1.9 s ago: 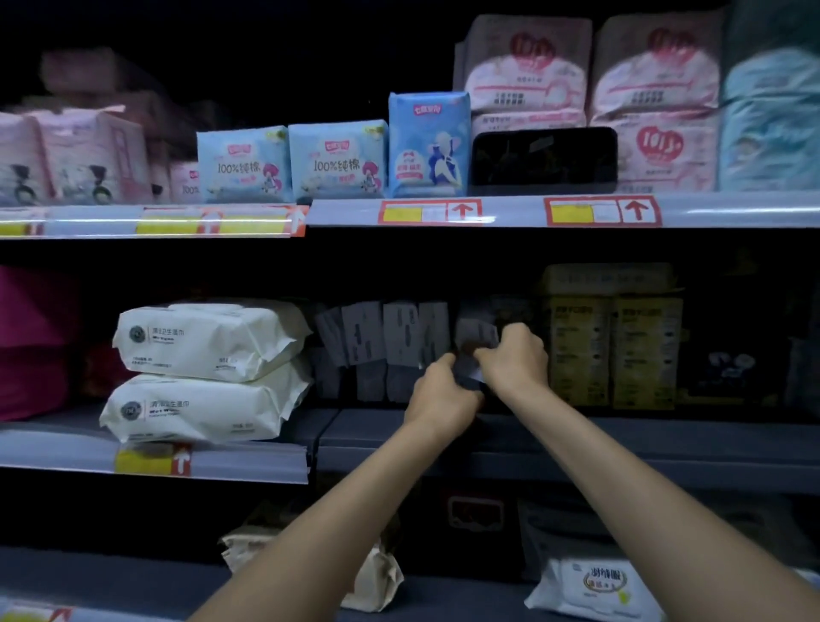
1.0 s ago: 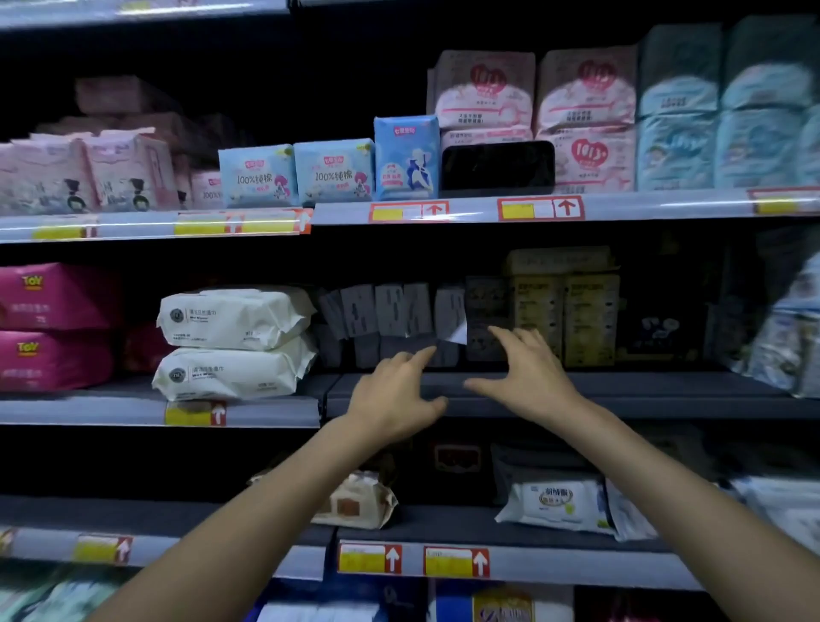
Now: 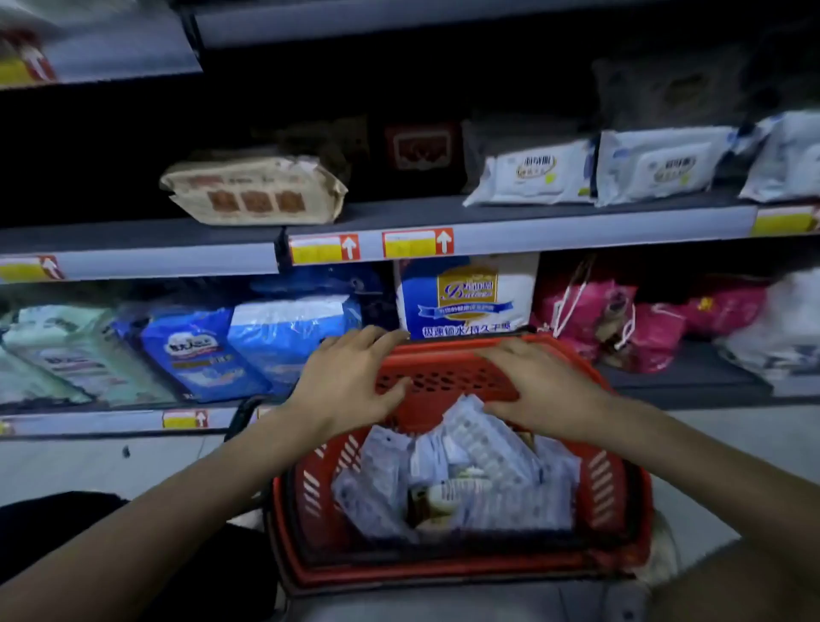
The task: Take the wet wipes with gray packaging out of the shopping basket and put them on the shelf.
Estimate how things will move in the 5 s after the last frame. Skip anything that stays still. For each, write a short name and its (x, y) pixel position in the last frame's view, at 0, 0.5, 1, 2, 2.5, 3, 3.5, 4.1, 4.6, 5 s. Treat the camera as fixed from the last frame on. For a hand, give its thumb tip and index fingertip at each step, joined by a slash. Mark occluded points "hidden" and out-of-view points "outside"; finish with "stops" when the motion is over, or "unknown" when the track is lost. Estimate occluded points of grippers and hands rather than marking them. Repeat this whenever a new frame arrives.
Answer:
gray wet wipes pack: (491, 440) (491, 440) (506, 452) (399, 391) (432, 355) (440, 353) (422, 312) (390, 313) (271, 112) outside
left hand: (408, 381)/(402, 335) (464, 442)/(490, 397) (475, 432)/(490, 423) (372, 369)/(375, 351) (385, 360)/(373, 317) (377, 336)/(388, 352) (354, 299)/(370, 299) (345, 325)/(363, 297) (220, 111)/(250, 113) outside
right hand: (481, 407)/(473, 347) (549, 496)/(511, 449) (577, 484)/(551, 464) (449, 478)/(428, 374) (447, 393)/(444, 366) (487, 365)/(470, 350) (455, 357)/(448, 329) (506, 339)/(459, 303) (449, 190)/(371, 119) outside

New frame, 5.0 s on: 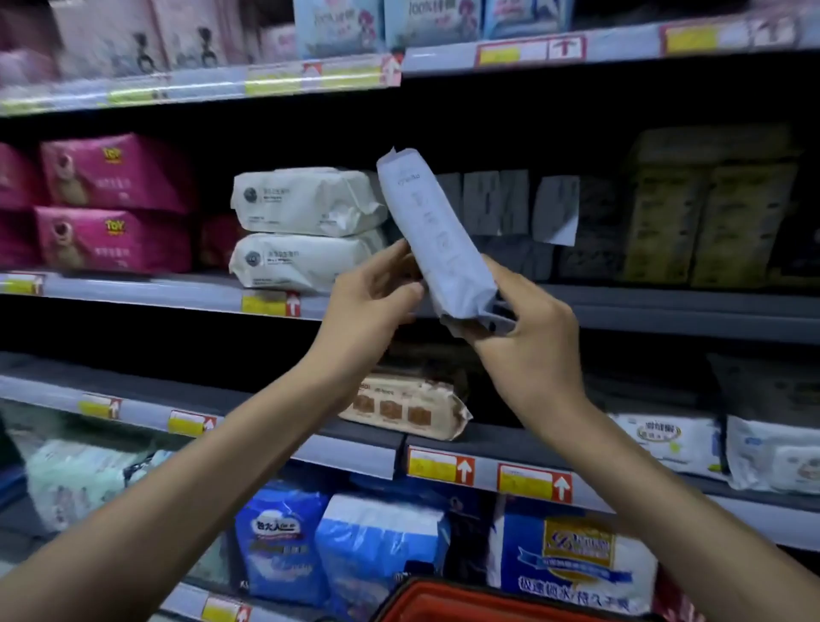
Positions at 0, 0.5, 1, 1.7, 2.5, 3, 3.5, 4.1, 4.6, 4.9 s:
gray wet wipes pack: (436, 237) (413, 261) stops
left hand: (416, 287)/(421, 235) (399, 322)/(414, 269) (439, 379)/(428, 319) outside/(535, 608) outside outside outside outside/(484, 614) outside outside
right hand: (448, 314)/(470, 245) (394, 278)/(420, 275) (479, 378)/(491, 332) outside outside outside outside outside outside outside

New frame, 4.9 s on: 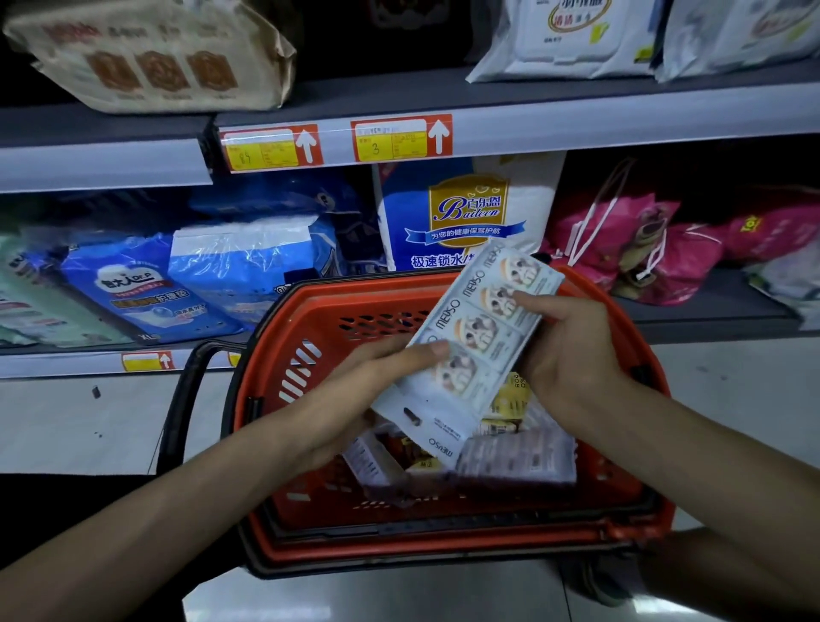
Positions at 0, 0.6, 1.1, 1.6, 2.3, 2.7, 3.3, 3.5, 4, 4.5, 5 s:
gray wet wipes pack: (471, 349) (454, 301) (494, 294) (451, 182) outside outside outside outside outside outside hidden
left hand: (448, 356)/(458, 359) (439, 359)/(448, 307) (410, 295)/(427, 275) (431, 271)/(408, 178) unknown
right hand: (511, 306)/(495, 289) (441, 318)/(463, 256) (514, 284)/(479, 265) (466, 217)/(464, 121) unknown

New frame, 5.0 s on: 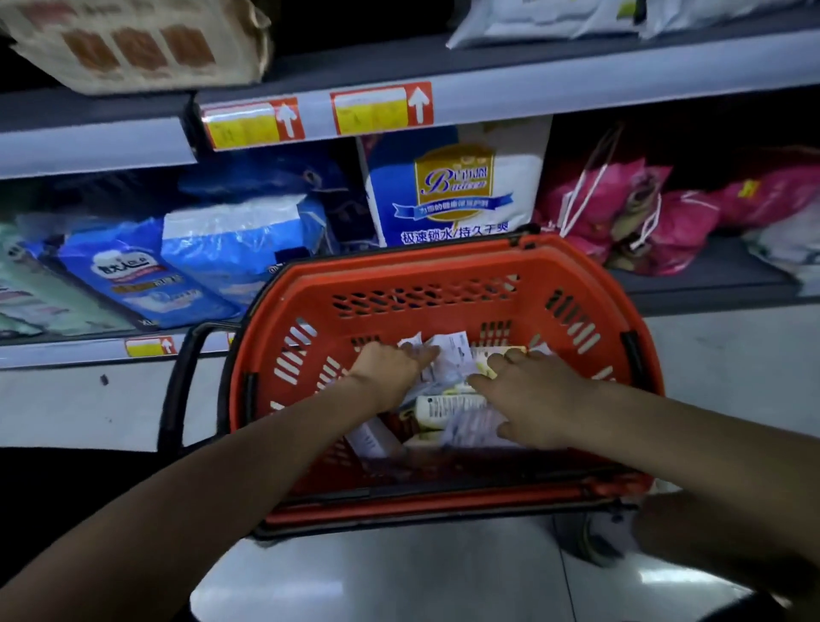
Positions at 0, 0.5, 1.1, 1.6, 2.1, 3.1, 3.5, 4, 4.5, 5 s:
gray wet wipes pack: (413, 372) (402, 382) (396, 343) (422, 401) (414, 427) (424, 375) (452, 357) (461, 305) (398, 240) (210, 29)
left hand: (410, 377)/(436, 338) (401, 357)/(416, 347) (360, 309)/(352, 308) (390, 369)/(393, 350) (386, 448)/(403, 407) (393, 374)/(416, 344) (413, 347)/(421, 305) (397, 275)/(420, 316) (362, 217)/(406, 240) (212, 22)/(279, 38)
right hand: (494, 423)/(473, 373) (517, 429)/(501, 392) (462, 359)/(489, 381) (439, 373)/(450, 390) (437, 392)/(441, 397) (398, 390)/(414, 362) (438, 347)/(440, 349) (545, 284)/(469, 322) (418, 312)/(432, 205) (330, 306)/(274, 8)

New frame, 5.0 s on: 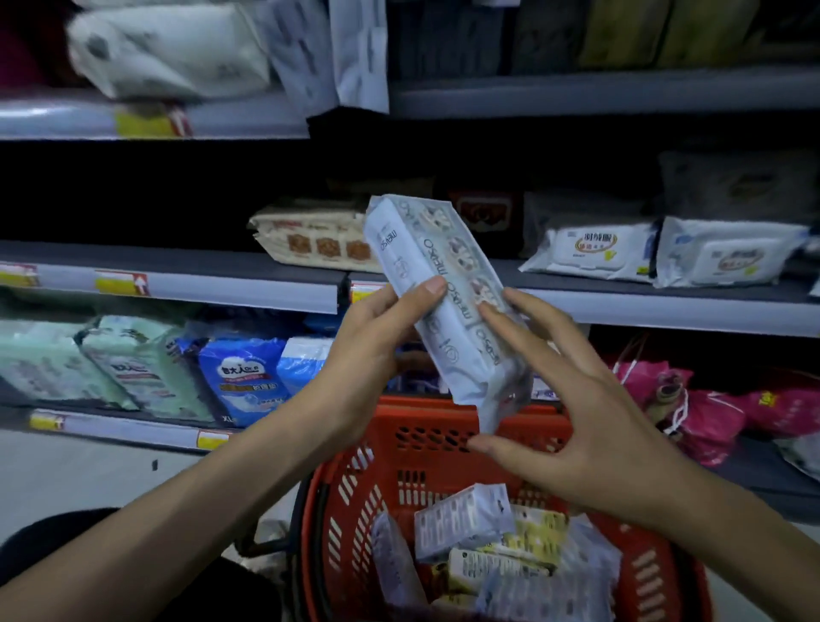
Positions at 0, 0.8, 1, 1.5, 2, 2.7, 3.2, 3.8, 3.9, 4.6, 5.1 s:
gray wet wipes pack: (448, 303) outside outside (397, 10) (401, 29) hidden hidden hidden hidden hidden hidden
gray wet wipes pack: (464, 519) (464, 519) (464, 519) (464, 519) (464, 519) (464, 519) (464, 519) (509, 485) (506, 483) (458, 500) (520, 452)
left hand: (434, 288)/(453, 288) (424, 73)/(434, 7) (383, 42)/(384, 39) (399, 128)/(368, 29) (425, 253)/(412, 172) (463, 499)/(466, 442) (489, 535)/(506, 499) (501, 522)/(501, 508) (496, 521)/(486, 513) (431, 496)/(421, 497) (499, 499)/(484, 491)
right hand: (473, 440)/(483, 304) (425, 27)/outside (399, 27)/outside (396, 53)/(417, 21) (442, 247)/(490, 150) (527, 522)/(517, 423) (587, 590)/(550, 524) (586, 607)/(557, 560) (581, 606)/(554, 559) (498, 554)/(507, 543) (519, 433)/(498, 497)

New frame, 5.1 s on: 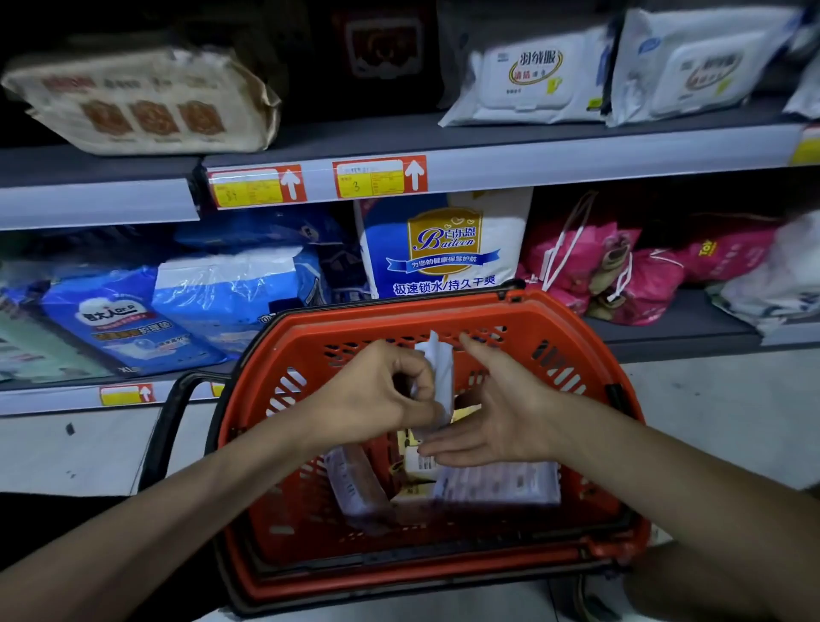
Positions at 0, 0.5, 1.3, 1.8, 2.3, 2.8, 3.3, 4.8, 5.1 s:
gray wet wipes pack: (434, 381) (454, 407) (415, 373) (386, 373) (398, 361) (431, 353) (482, 340) hidden hidden
left hand: (436, 413)/(415, 413) (451, 478)/(445, 477) (411, 333)/(427, 352) (359, 304)/(408, 339) (365, 294)/(419, 330) (414, 323)/(433, 326) (424, 336)/(435, 314) (205, 3)/outside unknown
right hand: (456, 334)/(441, 403) (446, 388)/(433, 419) (416, 399)/(421, 341) (502, 324)/(474, 313) (480, 346)/(457, 334) (430, 379)/(442, 328) (464, 351)/(457, 336) unknown

